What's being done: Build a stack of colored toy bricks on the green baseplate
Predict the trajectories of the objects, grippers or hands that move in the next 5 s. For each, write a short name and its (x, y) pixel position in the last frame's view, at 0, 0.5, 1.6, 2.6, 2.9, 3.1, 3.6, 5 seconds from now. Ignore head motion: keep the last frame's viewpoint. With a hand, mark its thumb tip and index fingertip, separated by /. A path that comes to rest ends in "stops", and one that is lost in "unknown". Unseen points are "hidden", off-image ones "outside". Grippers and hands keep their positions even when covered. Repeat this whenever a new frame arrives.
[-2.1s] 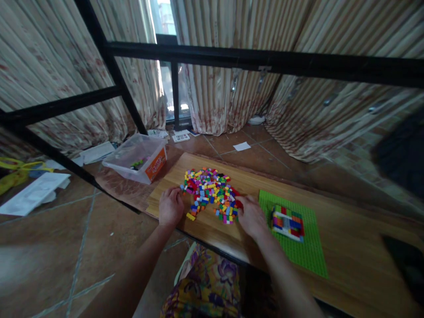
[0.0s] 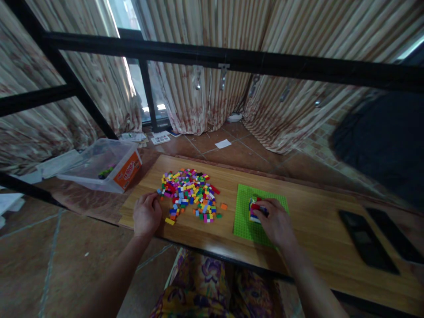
right hand: (255, 209)/(254, 207) (257, 209)/(254, 210) (256, 203)/(275, 195) (225, 210)/(221, 204) (222, 208)/(218, 208) (217, 208)/(213, 205) (208, 205)/(204, 204) (271, 219)/(265, 217)

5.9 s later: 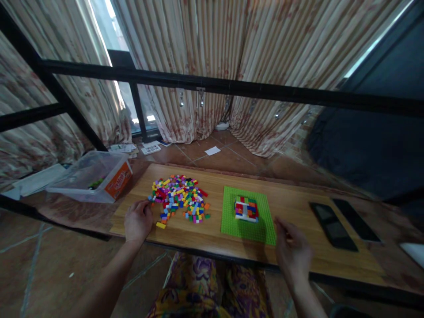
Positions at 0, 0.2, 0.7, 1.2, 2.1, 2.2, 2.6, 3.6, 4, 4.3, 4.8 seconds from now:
green toy brick: (207, 216) (207, 216) (207, 216) (208, 217) (261, 220) (262, 219) (257, 216) (256, 217) hidden hidden hidden
right hand: (278, 225)/(274, 220) (252, 244)/(246, 238) (225, 242)/(219, 237) (210, 219)/(206, 215) (263, 225)/(263, 223) (263, 222)/(263, 220) (258, 218)/(259, 217) (256, 217)/(258, 218) (265, 225)/(265, 224) (233, 236)/(232, 234) (209, 222)/(205, 217)

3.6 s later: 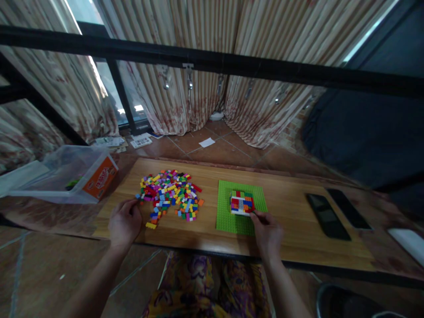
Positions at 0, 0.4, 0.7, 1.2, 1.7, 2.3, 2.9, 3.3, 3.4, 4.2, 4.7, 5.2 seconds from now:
orange toy brick: (201, 202) (201, 202) (201, 202) (201, 202) (201, 203) (200, 211) (193, 240) hidden hidden hidden hidden hidden
light blue toy brick: hidden hidden hidden hidden hidden hidden hidden hidden hidden (154, 210) (182, 213) (210, 224)
left hand: (136, 206)/(139, 202) (136, 206)/(140, 202) (136, 206)/(141, 202) (136, 207)/(141, 203) (136, 207)/(141, 203) (150, 210)/(150, 203) (193, 237)/(195, 245) (181, 227)/(183, 231) (177, 224)/(180, 227) (157, 208)/(155, 207) (185, 215)/(182, 207) (210, 223)/(209, 221)
right hand: (252, 212)/(253, 212) (261, 220)/(261, 218) (229, 233)/(227, 230) (203, 220)/(199, 214) (203, 205)/(200, 204) (201, 212)/(203, 211) (196, 237)/(196, 236) (197, 220)/(198, 220) (198, 213)/(200, 214) (206, 215)/(202, 213) (207, 220)/(203, 215) (211, 230)/(207, 220)

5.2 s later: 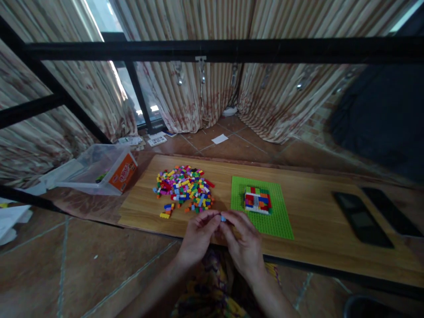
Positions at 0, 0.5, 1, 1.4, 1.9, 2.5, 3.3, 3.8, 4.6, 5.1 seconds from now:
light blue toy brick: (223, 218) (261, 219) (267, 203) (267, 204) hidden hidden hidden hidden hidden hidden
pink toy brick: hidden hidden hidden hidden hidden hidden hidden hidden (185, 201) (207, 229)
left hand: (223, 217)/(222, 215) (254, 217)/(256, 223) (248, 215)/(253, 204) (252, 216)/(259, 203) (254, 218)/(266, 206) (261, 214)/(265, 204) (228, 231)/(236, 213) (170, 224)/(173, 210) (184, 203)/(186, 202) (211, 228)/(213, 230)
right hand: (225, 225)/(220, 214) (264, 224)/(261, 217) (268, 204)/(266, 203) (268, 205)/(265, 203) (278, 201)/(274, 199) (268, 202)/(266, 198) (290, 208)/(287, 207) (247, 230)/(245, 226) (231, 225)/(230, 220) (210, 224)/(207, 224)

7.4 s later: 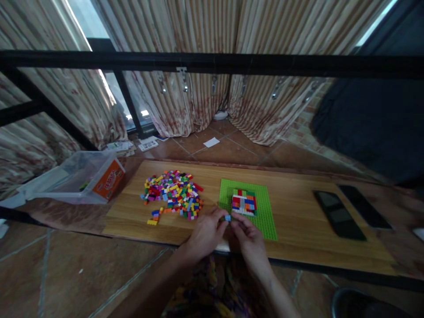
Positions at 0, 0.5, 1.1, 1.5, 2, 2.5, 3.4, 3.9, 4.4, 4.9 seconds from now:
light blue toy brick: (228, 218) (238, 205) hidden hidden hidden hidden hidden hidden hidden hidden
left hand: (225, 221)/(230, 219) (236, 207)/(240, 203) (227, 205)/(231, 199) (229, 209)/(233, 203) (229, 212)/(234, 205) (230, 213)/(236, 208) (206, 223)/(212, 210) (137, 208)/(138, 199) (141, 202)/(145, 195) (144, 203)/(152, 197)
right hand: (233, 222)/(231, 214) (261, 218)/(260, 214) (253, 208)/(249, 204) (242, 206)/(237, 201) (239, 205)/(236, 202) (240, 207)/(235, 204) (250, 224)/(245, 212) (222, 240)/(217, 234) (206, 224)/(203, 221) (201, 216)/(198, 214)

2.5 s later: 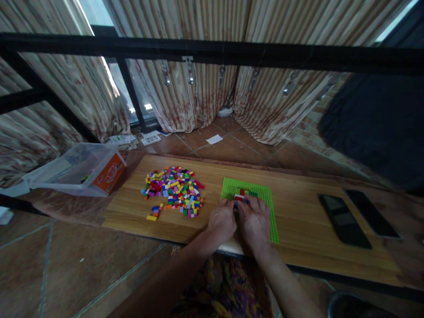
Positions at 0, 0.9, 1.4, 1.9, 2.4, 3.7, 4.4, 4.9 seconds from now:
purple toy brick: hidden hidden hidden hidden (196, 211) (202, 202) hidden hidden
left hand: (231, 213)/(237, 208) (206, 222)/(213, 209) (137, 203)/(138, 194) (141, 197)/(145, 190) (144, 198)/(152, 192) stops
right hand: (241, 207)/(236, 204) (252, 226)/(246, 213) (222, 240)/(217, 233) (207, 222)/(204, 219) (201, 214)/(199, 212) (201, 205)/(199, 201) (199, 203)/(198, 197) (195, 205)/(195, 198)

